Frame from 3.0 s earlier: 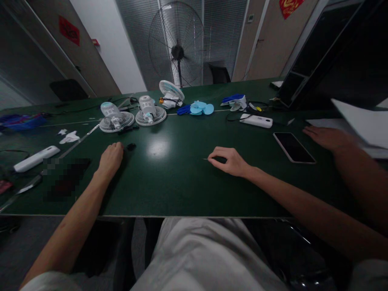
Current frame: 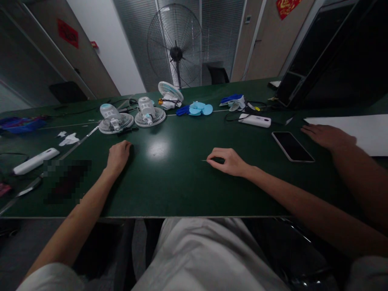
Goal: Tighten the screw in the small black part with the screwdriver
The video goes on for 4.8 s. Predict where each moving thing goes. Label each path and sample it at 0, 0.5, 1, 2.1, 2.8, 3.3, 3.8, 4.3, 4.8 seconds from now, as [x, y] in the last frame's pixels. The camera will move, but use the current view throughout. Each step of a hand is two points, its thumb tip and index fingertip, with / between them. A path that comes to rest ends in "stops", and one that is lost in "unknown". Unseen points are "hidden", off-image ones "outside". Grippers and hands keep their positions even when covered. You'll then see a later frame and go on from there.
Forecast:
small black plastic part: [131, 146] [131, 145] [185, 156] [195, 159] [196, 161] [172, 156] [134, 148] stops
tiny green circuit board: hidden hidden hidden [199, 160] [202, 170] hidden hidden hidden hidden
left hand: [131, 145]/[133, 146] [131, 147]/[131, 144] [186, 157]/[189, 154] [200, 163]/[200, 161] [201, 165]/[203, 162] [171, 161]/[176, 155] [132, 151]/[135, 144] [129, 145]/[131, 141] [130, 143]/[132, 140]

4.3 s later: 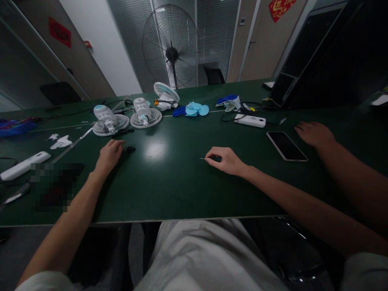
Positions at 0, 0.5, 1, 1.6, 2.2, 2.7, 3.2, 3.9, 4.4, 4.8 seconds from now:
small black plastic part: [130, 150] [130, 150] [130, 150] [130, 150] [131, 150] [131, 149] [131, 149] [189, 161] stops
left hand: [124, 147]/[126, 143] [124, 145]/[127, 143] [124, 146]/[127, 144] [127, 146]/[127, 143] [132, 149]/[132, 146] [132, 149]/[130, 146] [130, 150]/[129, 147] [195, 165]/[198, 163] stops

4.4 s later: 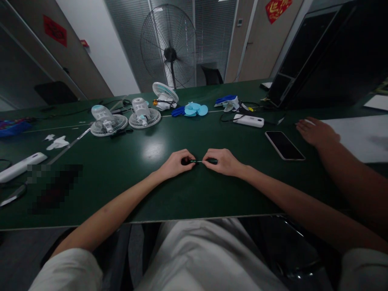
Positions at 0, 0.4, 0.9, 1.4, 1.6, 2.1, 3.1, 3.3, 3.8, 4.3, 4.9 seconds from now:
small black plastic part: [189, 161] [189, 161] [190, 162] [135, 150] [132, 149] [132, 150] [131, 151] [132, 151] [133, 150] [132, 150] [189, 162]
tiny green circuit board: [193, 161] hidden hidden hidden hidden hidden [139, 154] hidden hidden hidden [195, 162]
left hand: [194, 164]/[196, 163] [195, 165]/[196, 163] [194, 166]/[197, 163] [138, 153]/[138, 149] [133, 152]/[132, 148] [126, 153]/[122, 155] [134, 150]/[134, 147] [133, 149]/[133, 146] [133, 149]/[132, 146] [135, 149]/[132, 146] [196, 165]/[196, 163]

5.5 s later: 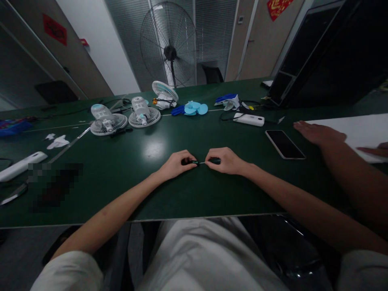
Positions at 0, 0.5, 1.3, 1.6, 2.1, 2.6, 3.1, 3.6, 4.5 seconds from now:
small black plastic part: [190, 162] [189, 162] [129, 149] [126, 148] [126, 150] [126, 150] [128, 150] stops
left hand: [196, 166]/[197, 163] [196, 166]/[197, 164] [133, 151]/[133, 147] [128, 151]/[125, 146] [120, 152]/[117, 152] [123, 147]/[122, 144] [126, 148]/[129, 146] [128, 148]/[130, 146] [132, 149]/[134, 146]

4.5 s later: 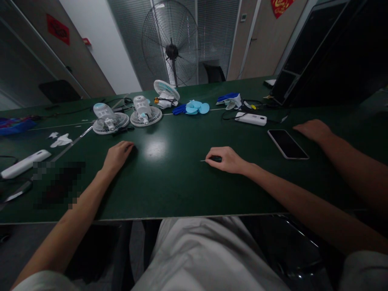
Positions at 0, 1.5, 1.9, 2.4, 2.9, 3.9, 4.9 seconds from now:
left hand: [133, 148]/[135, 145] [126, 143]/[129, 139] [127, 143]/[129, 140] [133, 146]/[134, 144] [134, 147]/[136, 145] [138, 150]/[136, 147] [138, 151]/[137, 148]

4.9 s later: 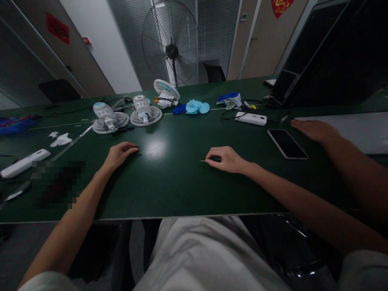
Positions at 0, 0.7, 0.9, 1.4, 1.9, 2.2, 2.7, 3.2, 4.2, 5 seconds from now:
small black-handled screwdriver: [213, 159] [213, 159] [214, 158] [215, 158] [217, 158] [216, 159] [217, 151] stops
small black plastic part: [135, 150] [145, 150] [175, 156] [193, 161] [193, 161] [193, 161] [194, 161] [196, 162] [201, 165] [144, 148]
tiny green circuit board: [139, 154] [166, 157] [175, 158] [200, 160] [200, 161] [199, 161] [213, 170] hidden hidden hidden
left hand: [139, 150]/[137, 147] [150, 150]/[149, 146] [180, 159]/[182, 152] [199, 165]/[199, 161] [199, 165]/[199, 162] [199, 165]/[200, 162] [200, 165]/[200, 162] [214, 173]/[216, 173] [132, 142]/[128, 142] [150, 149]/[148, 147]
right hand: [208, 162]/[207, 162] [208, 162]/[206, 161] [208, 162]/[207, 162] [210, 161]/[208, 161] [211, 161]/[210, 161] [210, 162]/[209, 162] [211, 154]/[210, 155] stops

